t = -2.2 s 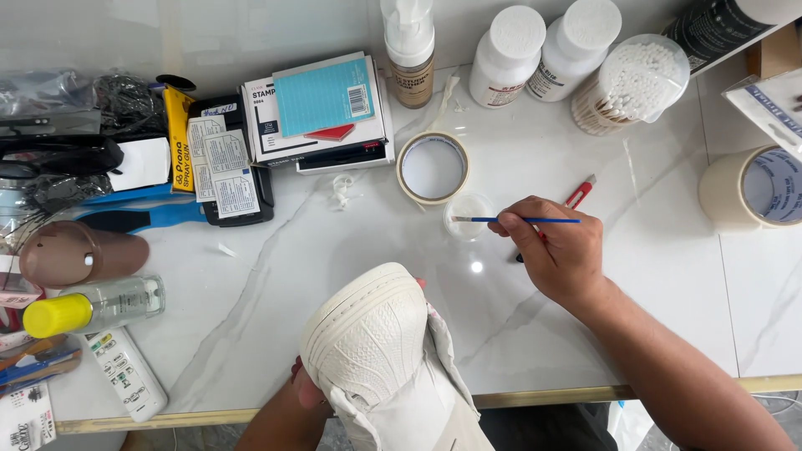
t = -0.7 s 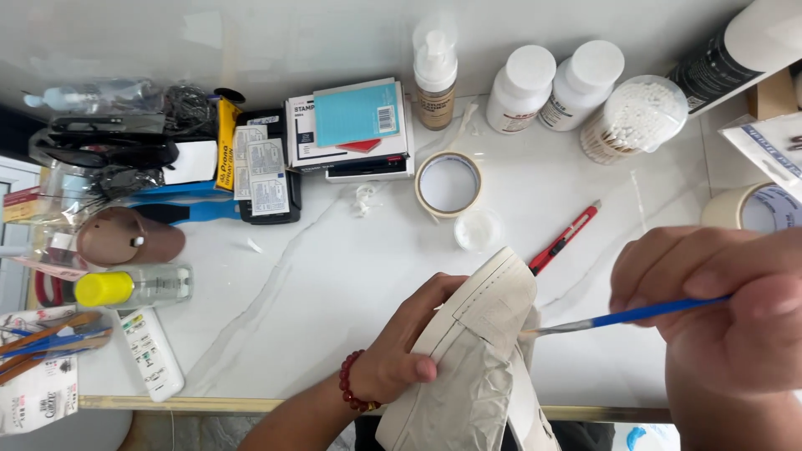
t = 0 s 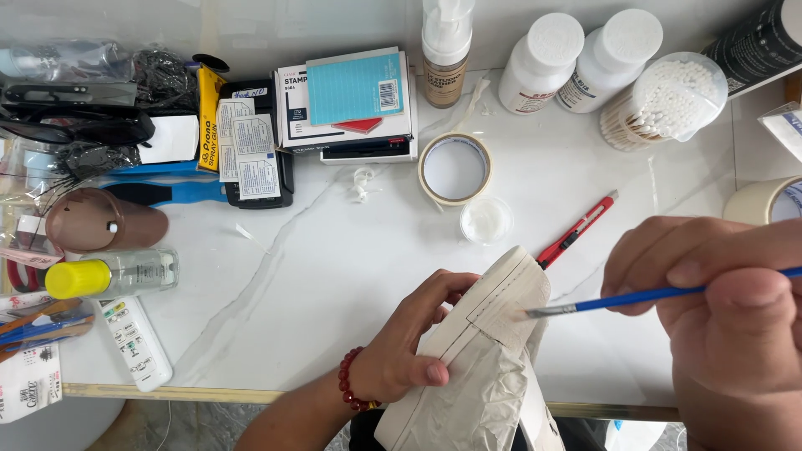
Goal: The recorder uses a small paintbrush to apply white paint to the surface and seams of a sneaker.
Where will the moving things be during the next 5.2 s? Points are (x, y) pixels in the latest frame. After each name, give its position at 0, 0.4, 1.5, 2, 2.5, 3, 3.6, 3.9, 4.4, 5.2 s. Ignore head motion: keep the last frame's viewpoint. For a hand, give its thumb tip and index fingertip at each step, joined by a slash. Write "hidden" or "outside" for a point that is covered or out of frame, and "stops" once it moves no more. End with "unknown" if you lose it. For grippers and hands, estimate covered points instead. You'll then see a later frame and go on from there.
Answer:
small blue-handled paintbrush: (664, 293) (645, 302) (699, 341) (703, 356) (699, 366) (687, 379) (676, 382) (663, 383) (634, 401) (616, 357)
left hand: (440, 376)/(482, 283) (444, 378)/(478, 281) (437, 372)/(486, 291) (437, 371)/(485, 293) (421, 364)/(483, 293) (420, 363)/(484, 282) (417, 362)/(480, 282) (414, 365)/(478, 283) (413, 378)/(478, 291) (425, 386)/(481, 294)
right hand: (742, 273)/(686, 264) (735, 287)/(679, 272) (689, 355)/(639, 337) (655, 385)/(620, 360) (658, 386)/(623, 358) (644, 394)/(618, 368) (647, 376)/(616, 363) (642, 379)/(613, 360) (628, 402)/(611, 393) (628, 337)/(624, 338)

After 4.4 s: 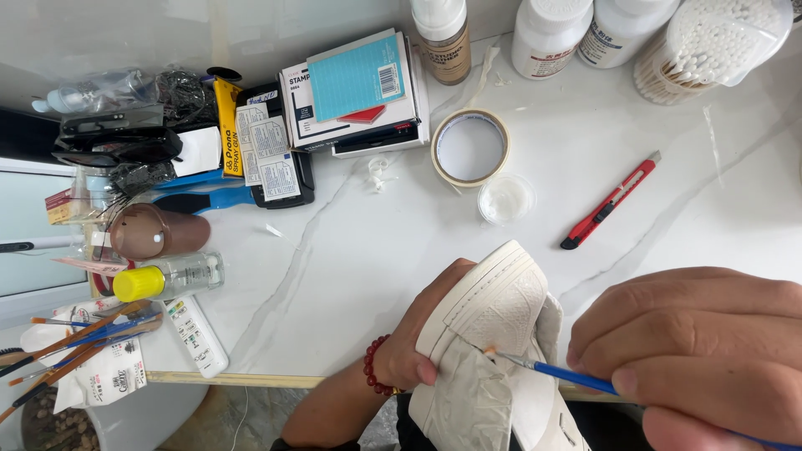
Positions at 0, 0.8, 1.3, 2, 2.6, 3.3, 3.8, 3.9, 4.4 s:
white sneaker: (491, 355) (495, 355) (493, 355) (485, 350) (492, 353) (459, 352) (487, 331) stops
small blue-handled paintbrush: (652, 400) (637, 349) (630, 333) (640, 326) (640, 297) (698, 242) (665, 266) (657, 257) (664, 259)
left hand: (423, 370)/(499, 277) (435, 378)/(501, 280) (435, 376)/(499, 278) (424, 366)/(494, 281) (437, 376)/(500, 276) (409, 364)/(485, 251) (387, 309)/(438, 247) (389, 309)/(439, 248) (391, 308)/(443, 250)
right hand: (641, 401)/(629, 389) (650, 326)/(647, 327) (662, 340)/(637, 325) (709, 310)/(659, 287) (709, 280)/(665, 268) outside/(775, 206) (755, 244)/(675, 253) (733, 241)/(662, 248) (747, 230)/(677, 248)

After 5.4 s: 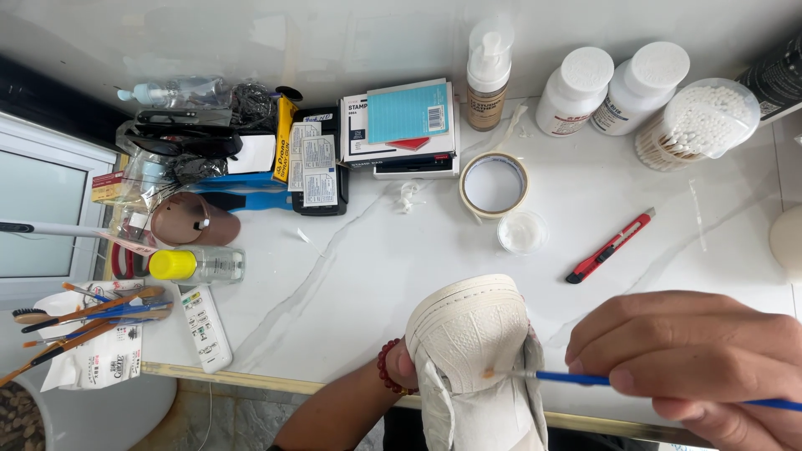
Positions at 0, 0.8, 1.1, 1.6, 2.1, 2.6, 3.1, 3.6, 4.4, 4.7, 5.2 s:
white sneaker: (477, 366) (482, 363) (482, 359) (485, 360) (483, 356) (474, 358) (469, 365) (471, 365) (465, 367) (472, 360) (456, 370)
small blue-handled paintbrush: (652, 387) (664, 246) (658, 241) (664, 230) (641, 294) (603, 240) (587, 234) (584, 260) (640, 297) (638, 311) (640, 313)
left hand: (400, 333)/(453, 293) (398, 338)/(456, 300) (398, 341)/(458, 302) (399, 340)/(459, 303) (399, 340)/(463, 302) (403, 336)/(498, 281) (394, 356)/(505, 291) (395, 358)/(504, 296) (393, 323)/(485, 292) (381, 331)/(456, 308) (397, 334)/(510, 306)
right hand: (674, 401)/(621, 380) (720, 233)/(671, 241) (693, 234)/(641, 244) (711, 212)/(661, 225) (703, 269)/(647, 276) (628, 245)/(588, 247) (590, 234)/(562, 243) (587, 244)/(559, 251) (697, 276)/(645, 280) (704, 292)/(646, 289) (703, 299)/(646, 299)

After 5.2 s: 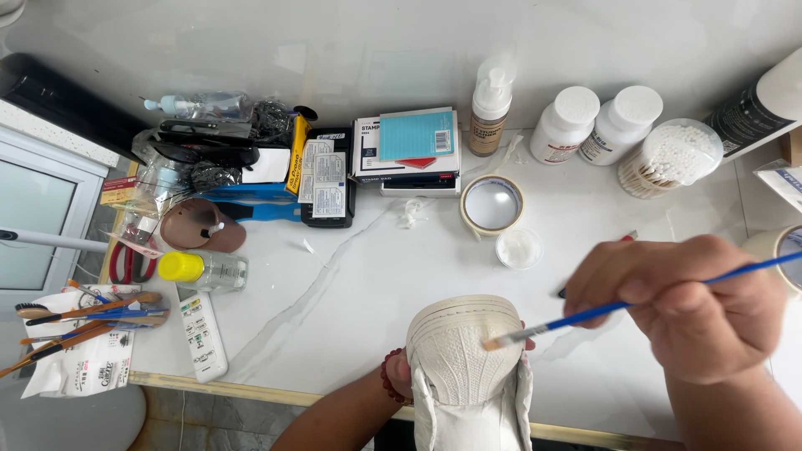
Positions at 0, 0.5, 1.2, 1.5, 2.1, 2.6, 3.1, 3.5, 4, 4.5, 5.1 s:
white sneaker: (469, 376) (461, 379) (441, 380) (437, 379) (448, 382) (508, 372) (512, 378) (503, 381) (489, 385) (474, 389) (459, 393)
small blue-handled paintbrush: (645, 298) (651, 276) (586, 242) (558, 248) (581, 233) (688, 287) (683, 292) (692, 305) (669, 314) (664, 298) (650, 316)
left hand: (414, 338)/(517, 317) (411, 344)/(513, 324) (441, 297)/(460, 292) (435, 300)/(460, 287) (415, 313)/(452, 287) (438, 401)/(475, 264) (449, 422)/(485, 275) (438, 425)/(487, 277) (423, 429)/(487, 291) (408, 432)/(488, 303) (390, 427)/(486, 315)
right hand: (698, 282)/(649, 287) (676, 266)/(633, 271) (581, 234)/(582, 241) (550, 243)/(550, 247) (593, 220)/(577, 232) (781, 272)/(712, 281) (752, 276)/(701, 287) (800, 297)/(726, 290) (725, 313)/(665, 307) (708, 293)/(653, 293) (677, 310)/(628, 314)

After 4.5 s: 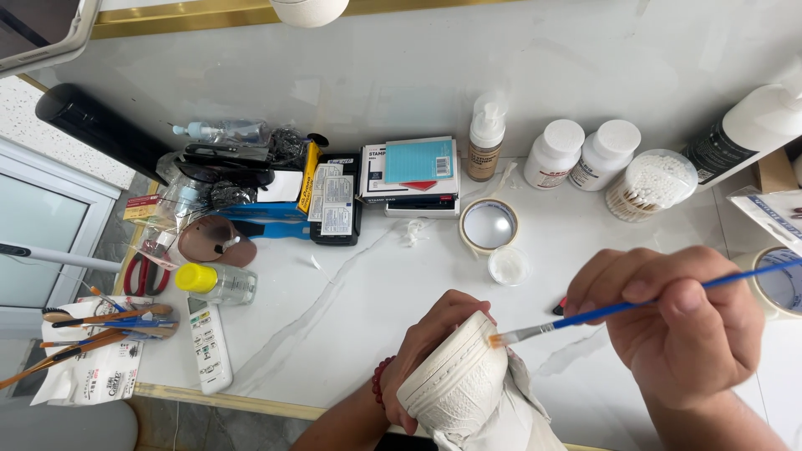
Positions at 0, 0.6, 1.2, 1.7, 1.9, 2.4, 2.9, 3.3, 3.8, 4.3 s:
white sneaker: (474, 392) (460, 395) (442, 400) (434, 404) (429, 404) (427, 398) stops
small blue-handled paintbrush: (649, 299) (637, 315) (625, 325) (609, 340) (609, 328) (606, 319) (580, 278) (583, 278) (616, 306) (609, 323)
left hand: (409, 430)/(488, 310) (392, 426)/(486, 322) (479, 377)/(483, 336) (468, 384)/(482, 339) (465, 379)/(474, 340) (465, 368)/(470, 338) (477, 351)/(483, 334) (476, 339)/(485, 331) (479, 338)/(491, 338) (427, 349)/(486, 341)
right hand: (689, 294)/(640, 295) (661, 309)/(617, 315) (661, 315)/(619, 318) (652, 328)/(608, 329) (616, 314)/(588, 323) (626, 306)/(592, 312) (599, 257)/(567, 279) (598, 266)/(569, 287) (624, 300)/(592, 302) (644, 319)/(601, 306)

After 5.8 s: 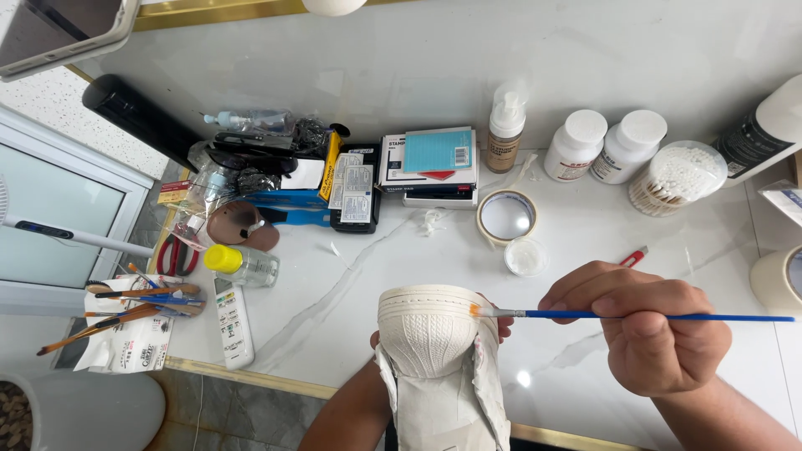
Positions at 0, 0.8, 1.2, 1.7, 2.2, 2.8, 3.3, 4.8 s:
white sneaker: (439, 371) (504, 334) (504, 330) (504, 324) (500, 318) (493, 310) (495, 309) (519, 351)
small blue-handled paintbrush: (630, 316) (598, 414) (569, 423) (532, 431) (521, 433) (551, 411) (606, 411) (653, 201)
left hand: (372, 327)/(489, 305) (463, 400)/(458, 250) (464, 393)/(442, 247) (468, 384)/(437, 243) (465, 379)/(435, 241) (462, 368)/(430, 235) (467, 369)/(435, 234) (455, 397)/(475, 249)
right hand: (659, 315)/(620, 302) (609, 403)/(606, 395) (579, 429)/(574, 401) (553, 447)/(545, 417) (544, 447)/(538, 429) (561, 429)/(585, 427) (602, 401)/(603, 388) (678, 175)/(636, 216)

